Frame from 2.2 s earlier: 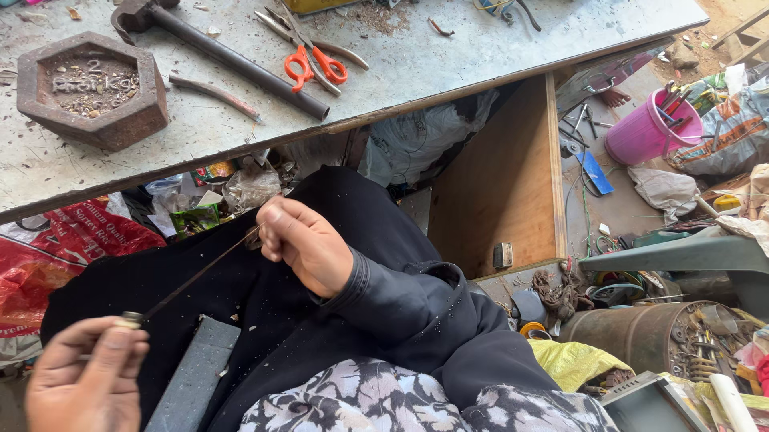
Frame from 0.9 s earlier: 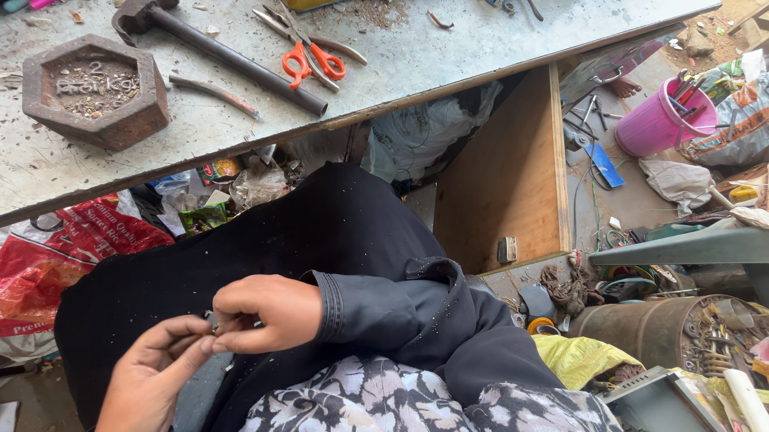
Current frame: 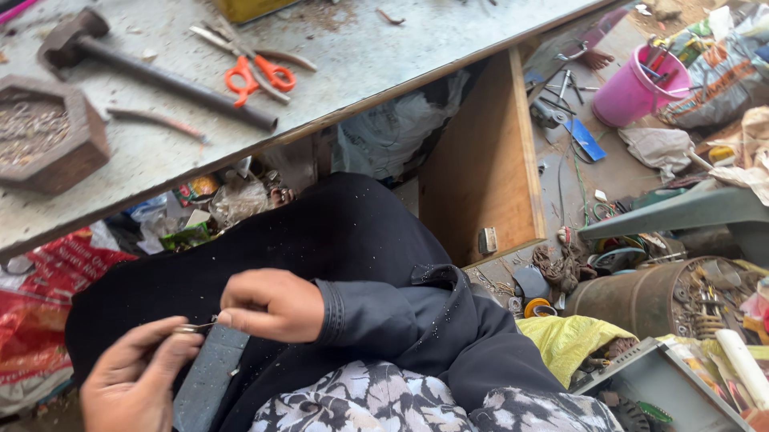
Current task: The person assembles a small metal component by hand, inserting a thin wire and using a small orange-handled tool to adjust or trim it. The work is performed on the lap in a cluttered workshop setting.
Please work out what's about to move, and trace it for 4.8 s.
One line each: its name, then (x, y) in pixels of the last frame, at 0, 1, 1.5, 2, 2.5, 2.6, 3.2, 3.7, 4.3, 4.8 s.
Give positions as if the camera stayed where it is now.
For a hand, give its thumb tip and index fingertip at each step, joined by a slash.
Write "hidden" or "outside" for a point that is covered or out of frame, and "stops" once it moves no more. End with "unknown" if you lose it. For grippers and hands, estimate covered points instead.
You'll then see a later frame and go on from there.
small metal coil component: (185, 329) (283, 316) (263, 303) (260, 303) (257, 303) (251, 297) (272, 310) (268, 302) (259, 287) (244, 284)
thin copper wire: (207, 324) (299, 316) (300, 304) (301, 293) (302, 281) (298, 283) (290, 279) (288, 257) (275, 287) (278, 292)
left hand: (182, 338)/(178, 318) (274, 327)/(277, 313) (255, 312)/(256, 297) (274, 319)/(282, 296) (248, 307)/(264, 291) (240, 299)/(256, 285) (271, 318)/(278, 300) (258, 304)/(260, 295) (245, 293)/(243, 287) (231, 290)/(236, 277)
right hand: (224, 323)/(232, 315) (305, 285)/(280, 272) (297, 287)/(285, 280) (307, 318)/(309, 320) (323, 273)/(337, 289) (318, 278)/(334, 294) (317, 262)/(316, 269) (291, 304)/(279, 280) (286, 318)/(300, 304) (296, 312)/(315, 305)

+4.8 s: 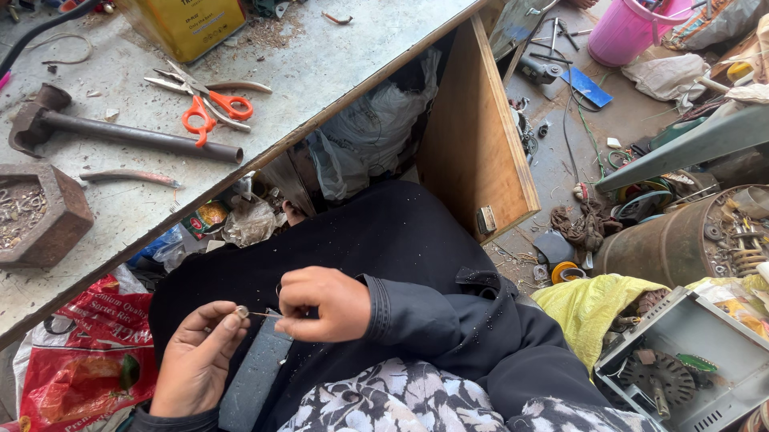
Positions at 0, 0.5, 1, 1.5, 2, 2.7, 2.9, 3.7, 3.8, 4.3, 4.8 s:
small metal coil component: (242, 312) (254, 315) (231, 308) (218, 321) hidden hidden hidden hidden hidden hidden hidden
thin copper wire: (269, 314) (280, 298) (265, 309) (261, 305) (243, 315) (215, 330) (207, 334) (140, 374) (151, 370) (166, 362) (151, 364)
left hand: (231, 321)/(234, 308) (237, 323)/(240, 311) (213, 319)/(210, 306) (200, 328)/(200, 304) (261, 335)/(267, 319) (248, 356)/(252, 359) (226, 367)/(239, 347) (177, 401)/(190, 376) (181, 402)/(190, 379) (217, 393)/(229, 372) (155, 419)/(153, 382)
right hand: (280, 332)/(299, 321) (291, 300)/(314, 293) (283, 325)/(302, 316) (287, 303)/(306, 304) (274, 286)/(270, 300) (224, 338)/(234, 347) (225, 331)/(216, 330) (200, 417)/(150, 416) (191, 424)/(160, 415) (219, 373)/(178, 367) outside/(138, 406)

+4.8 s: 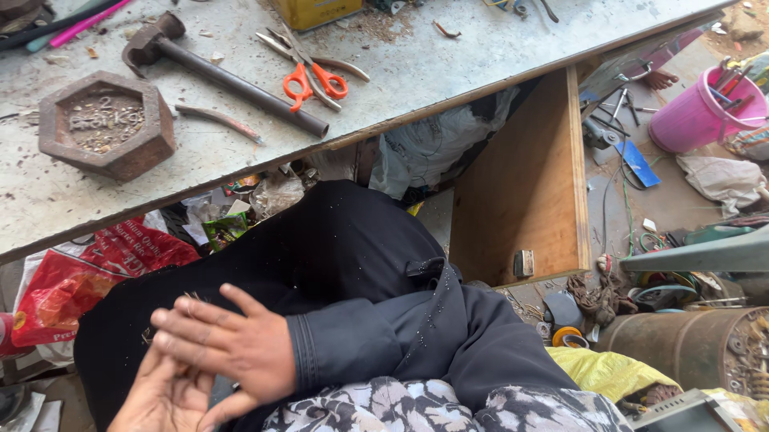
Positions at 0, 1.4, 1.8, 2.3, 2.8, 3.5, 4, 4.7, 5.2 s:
small metal coil component: hidden (190, 384) hidden hidden hidden (214, 329) (190, 342) (189, 326) (201, 329)
thin copper wire: (190, 299) hidden (156, 299) (178, 297) (196, 296) (203, 281) (204, 319) (215, 315) (209, 312)
left hand: (165, 352)/(170, 315) (168, 390)/(178, 356) (159, 373)/(172, 353) (198, 357)/(206, 335) (192, 346)/(198, 335) (198, 341)/(213, 319) (193, 343)/(208, 319) (179, 340)/(180, 332) (177, 340)/(180, 324)
right hand: (210, 425)/(168, 336) (186, 360)/(132, 345) (156, 360)/(166, 356) (196, 321)/(183, 329) (209, 335)/(166, 334) (202, 324)/(197, 321) (206, 312)/(207, 316) (210, 290)/(210, 289) (219, 310)/(241, 304)

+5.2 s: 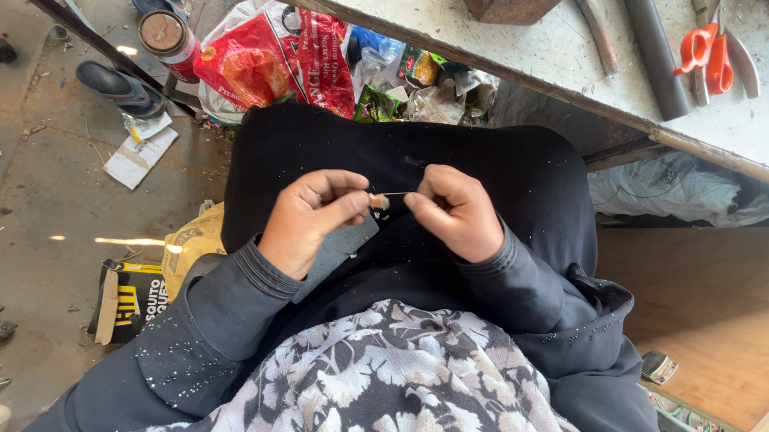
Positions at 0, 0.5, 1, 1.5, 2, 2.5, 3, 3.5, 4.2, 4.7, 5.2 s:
small metal coil component: (377, 202) (374, 191) (396, 240) (386, 225) (377, 212) (370, 212) (354, 198) (380, 204) (388, 187) (392, 201) (387, 189)
thin copper wire: (398, 193) (404, 197) (412, 210) (396, 228) (408, 209) (399, 213) (435, 174) (417, 211) (449, 210) (434, 204) (418, 199)
left hand: (357, 195)/(362, 183) (355, 190)/(365, 175) (379, 229)/(397, 213) (387, 255)/(401, 234) (381, 226)/(390, 214) (370, 214)/(375, 203) (374, 207)/(375, 208) (383, 210)/(401, 204) (381, 197)/(389, 184) (389, 210)/(389, 198) (382, 200)/(381, 188)
right hand: (410, 199)/(431, 209) (418, 210)/(440, 220) (449, 162)/(439, 180) (414, 200)/(414, 219) (437, 182)/(437, 199) (427, 192)/(425, 202) (394, 219)/(395, 195) (425, 221)/(449, 230) (421, 216)/(436, 204) (403, 233)/(414, 230) (434, 210)/(453, 217)

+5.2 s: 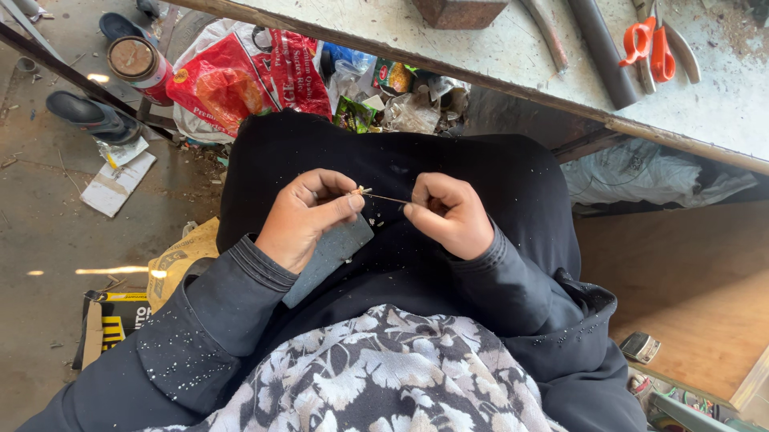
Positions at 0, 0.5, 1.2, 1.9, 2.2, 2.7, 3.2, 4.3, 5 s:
small metal coil component: (361, 192) (369, 200) (366, 222) (367, 222) (368, 222) hidden hidden (397, 232) (393, 215)
thin copper wire: (392, 199) (414, 183) hidden hidden (385, 218) (388, 213) (400, 214) (407, 218) (418, 221)
left hand: (356, 203)/(354, 192) (356, 203)/(361, 194) (357, 216)/(360, 203) (350, 208)/(366, 208) (356, 220)/(365, 214) (357, 219)/(364, 213) (357, 202)/(370, 204) (388, 233)/(395, 215) (384, 219)/(389, 205)
right hand: (408, 209)/(427, 215) (453, 177)/(464, 184) (373, 224)/(371, 207) (404, 198)/(403, 214) (410, 193)/(410, 209) (399, 211)/(393, 201) (408, 223)/(426, 229) (432, 197)/(431, 204) (422, 230)/(415, 242)

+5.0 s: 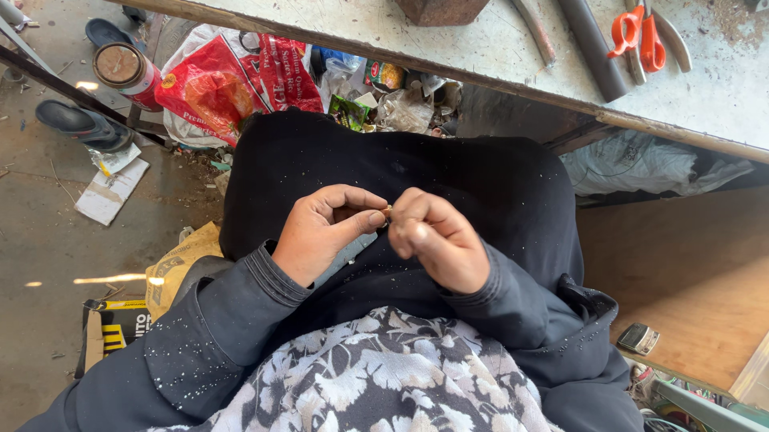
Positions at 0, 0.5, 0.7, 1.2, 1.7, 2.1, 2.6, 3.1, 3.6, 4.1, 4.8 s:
small metal coil component: (387, 212) (405, 242) (397, 228) (379, 204) (341, 173) (352, 190) (361, 250) (350, 191) hidden hidden hidden
thin copper wire: (412, 218) (420, 220) (420, 218) (421, 214) (396, 213) (389, 208) (381, 202) (372, 195) hidden hidden hidden
left hand: (378, 217)/(383, 203) (390, 245)/(401, 233) (381, 231)/(389, 220) (363, 204)/(366, 194) (333, 175)/(347, 162) (335, 187)/(350, 174) (376, 230)/(391, 209) (338, 190)/(348, 191) (336, 217)/(347, 211) (293, 182)/(348, 197) (266, 183)/(300, 147)
right hand: (415, 227)/(409, 239) (463, 180)/(451, 191) (407, 212)/(403, 204) (387, 223)/(400, 218) (396, 230)/(418, 228) (425, 179)/(410, 177) (386, 221)/(368, 198) (380, 218)/(390, 200) (388, 221)/(358, 186) (286, 282)/(267, 244) (301, 259)/(280, 192)

